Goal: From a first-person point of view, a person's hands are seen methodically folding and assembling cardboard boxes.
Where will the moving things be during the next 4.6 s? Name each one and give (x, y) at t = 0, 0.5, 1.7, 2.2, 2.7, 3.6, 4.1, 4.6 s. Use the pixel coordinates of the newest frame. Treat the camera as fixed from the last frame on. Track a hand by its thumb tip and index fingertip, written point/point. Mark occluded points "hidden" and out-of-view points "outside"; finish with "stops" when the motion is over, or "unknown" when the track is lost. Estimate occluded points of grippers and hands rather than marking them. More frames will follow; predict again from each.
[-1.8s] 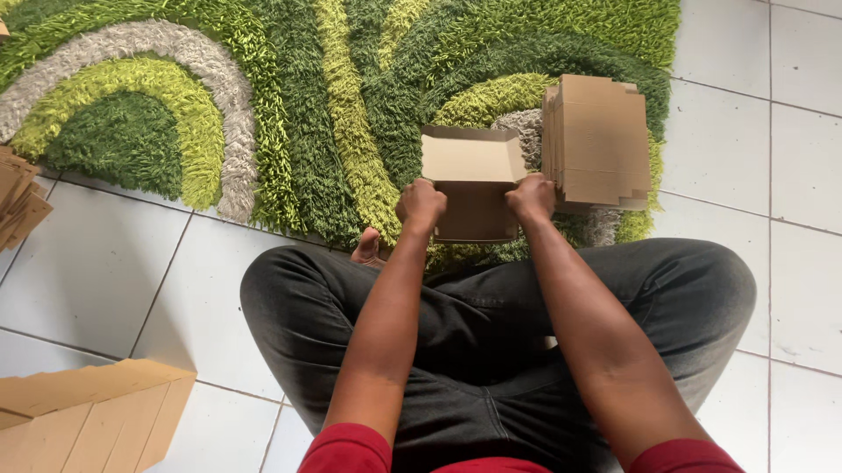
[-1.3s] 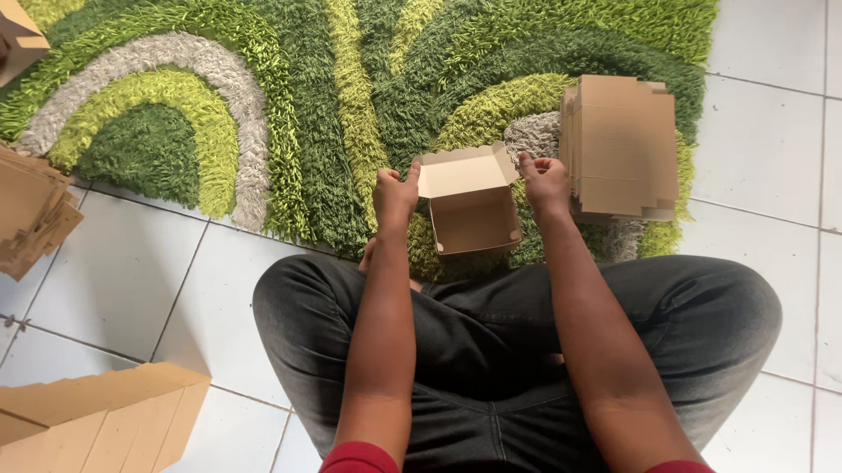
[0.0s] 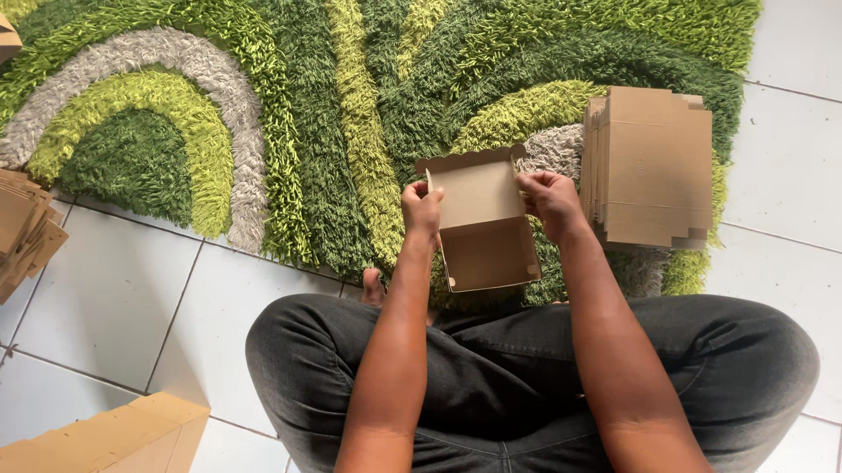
small brown cardboard box with hinged lid: (482, 221) (492, 232) (496, 236) (480, 223) (479, 228) (485, 240) (485, 249) (484, 248)
left hand: (440, 189)/(429, 184) (455, 188)/(437, 187) (459, 193)/(452, 195) (443, 194)/(440, 199) (447, 189)/(445, 195) (442, 192)/(438, 169) (447, 189)/(446, 180) (461, 194)/(465, 191)
right hand: (511, 175)/(520, 180) (515, 178)/(518, 186) (522, 182)/(522, 185) (502, 207)/(509, 188) (508, 196)/(512, 192) (525, 190)/(527, 169) (521, 186)/(523, 184) (507, 193)/(510, 190)

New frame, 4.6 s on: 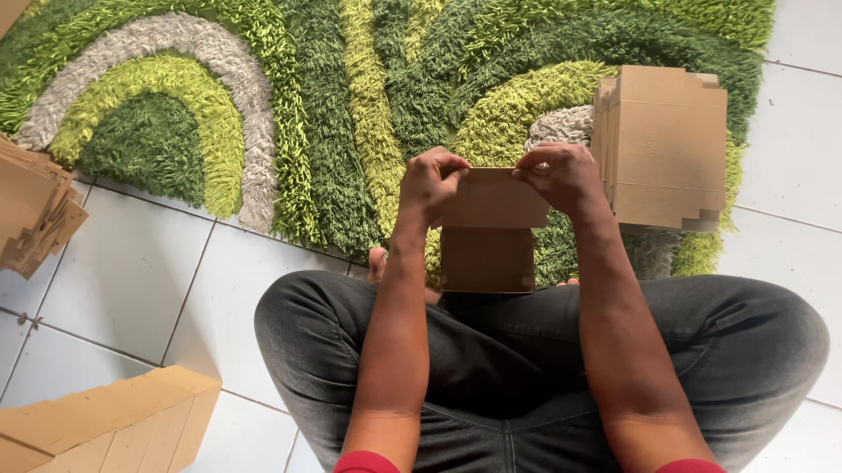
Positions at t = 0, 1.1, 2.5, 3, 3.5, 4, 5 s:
small brown cardboard box with hinged lid: (489, 227) (486, 225) (474, 221) (472, 217) (486, 213) (469, 224) (467, 225)
left hand: (468, 174)/(471, 171) (453, 167)/(459, 164) (429, 146)/(405, 147) (440, 168)/(436, 159) (470, 158)/(457, 119) (516, 170)/(499, 160) (484, 162)/(484, 162)
right hand: (514, 172)/(517, 169) (534, 173)/(522, 165) (504, 159)/(515, 143) (511, 160)/(531, 147) (514, 163)/(537, 137) (493, 170)/(496, 158) (500, 160)/(500, 161)

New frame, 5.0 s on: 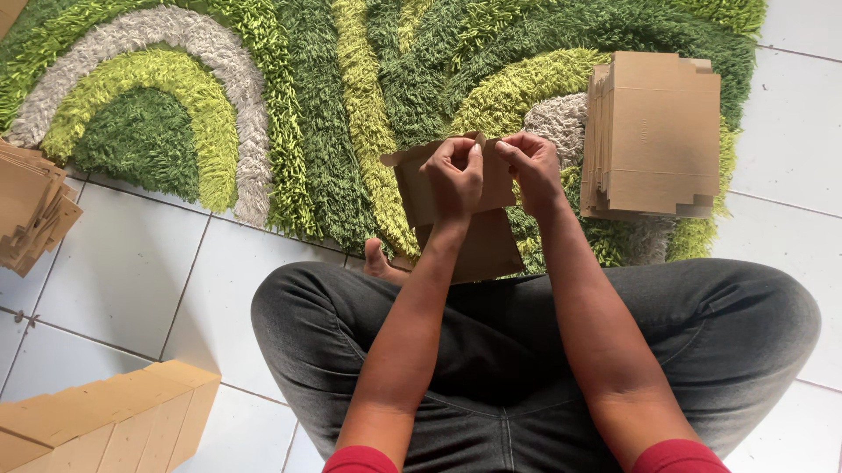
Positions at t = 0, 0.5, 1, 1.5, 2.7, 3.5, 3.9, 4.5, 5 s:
left hand: (479, 147)/(479, 148) (483, 159)/(487, 158) (484, 143)/(486, 150) (480, 151)/(483, 156) (488, 155)/(487, 156) (489, 151)/(489, 152) (491, 157)/(489, 148) stops

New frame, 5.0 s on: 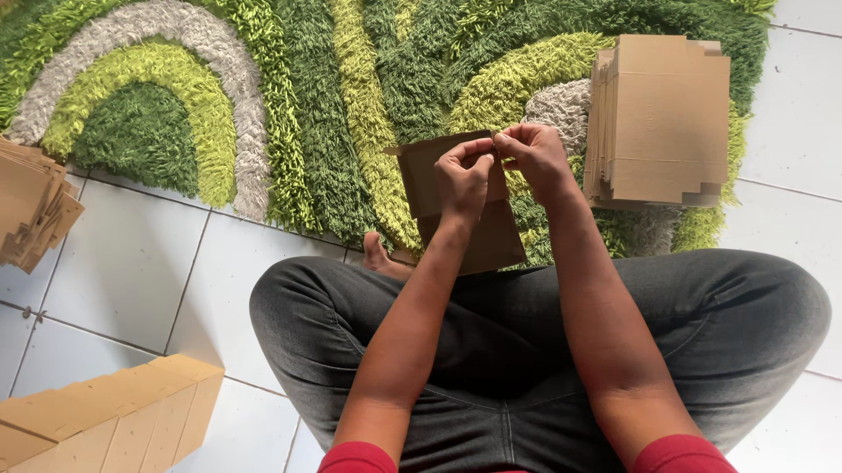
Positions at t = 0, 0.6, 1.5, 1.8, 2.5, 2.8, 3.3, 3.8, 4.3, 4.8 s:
small brown cardboard box with hinged lid: (464, 204) (465, 204) (459, 206) (459, 206) (486, 196) (489, 197) (492, 195) stops
left hand: (494, 154)/(496, 138) (489, 163)/(492, 137) (479, 139)/(474, 135) (485, 139)/(479, 134) (443, 141)/(428, 128) (446, 140)/(438, 129) (446, 149)/(457, 128) (463, 132)/(464, 116) (464, 135)/(449, 116) (464, 139)/(462, 121)
right hand: (493, 136)/(495, 141) (491, 137)/(494, 138) (474, 146)/(483, 141) (490, 139)/(492, 140) (535, 135)/(541, 126) (542, 140)/(542, 129) (486, 128)/(494, 129) (478, 127)/(500, 121) (476, 132)/(493, 127) (477, 133)/(490, 125)

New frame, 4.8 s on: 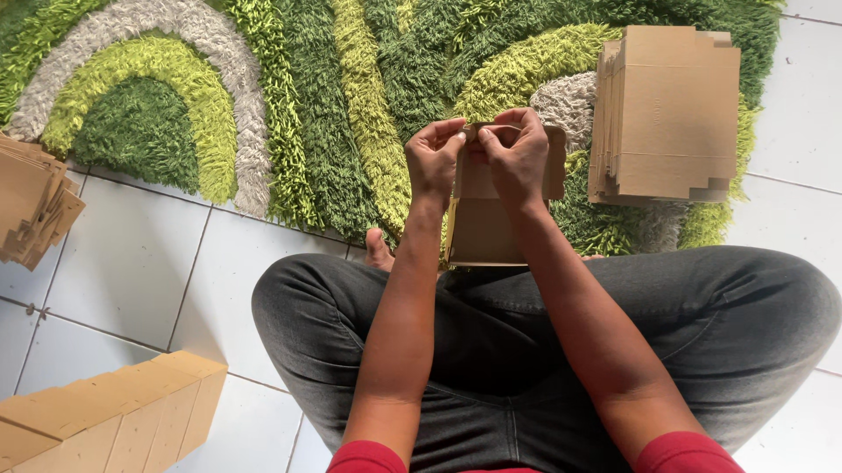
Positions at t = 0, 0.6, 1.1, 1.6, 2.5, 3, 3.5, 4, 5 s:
left hand: (468, 134)/(466, 116) (465, 141)/(462, 128) (459, 138)/(462, 130) (463, 138)/(464, 127) (462, 136)/(461, 127) (471, 143)/(475, 137) (475, 140)/(472, 135) (465, 137)/(465, 145) (446, 139)/(448, 140)
right hand: (482, 128)/(495, 120) (475, 135)/(487, 121) (465, 139)/(486, 120) (463, 139)/(485, 122) (473, 128)/(497, 132) (481, 126)/(500, 132) (483, 132)/(502, 140) (479, 138)/(500, 143) (536, 140)/(531, 132)

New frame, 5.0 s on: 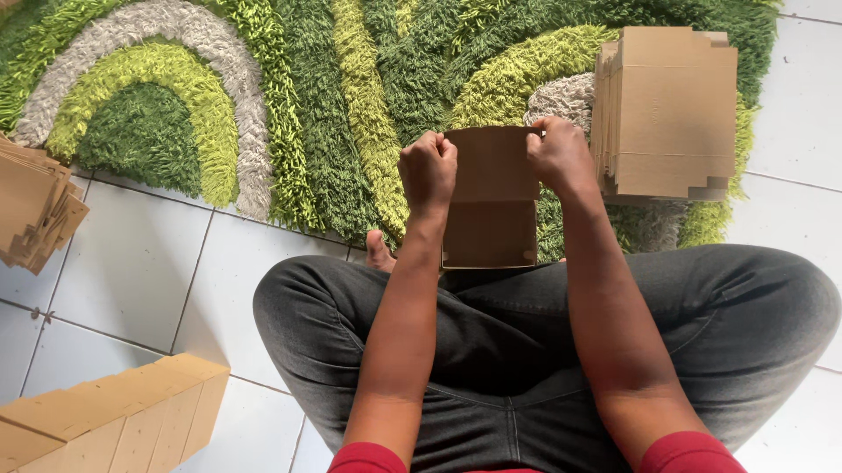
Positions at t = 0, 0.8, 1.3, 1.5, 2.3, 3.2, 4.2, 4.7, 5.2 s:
small brown cardboard box with hinged lid: (491, 198) (489, 190) (486, 194) (485, 190) (485, 187) (492, 164) (490, 171) (488, 154) (481, 149)
left hand: (443, 142)/(445, 142) (432, 146)/(434, 138) (433, 189)/(440, 174) (427, 181)/(437, 168) (425, 173)/(445, 157) (440, 165)/(451, 156) (447, 144)/(431, 147) (457, 148)/(445, 168) (442, 146)/(433, 164)
right hand: (532, 141)/(527, 133) (541, 138)/(527, 115) (528, 180)/(526, 160) (526, 175)/(525, 154) (545, 167)/(536, 144) (539, 161)/(529, 140) (532, 144)/(540, 133) (530, 142)/(540, 145) (519, 151)/(532, 148)

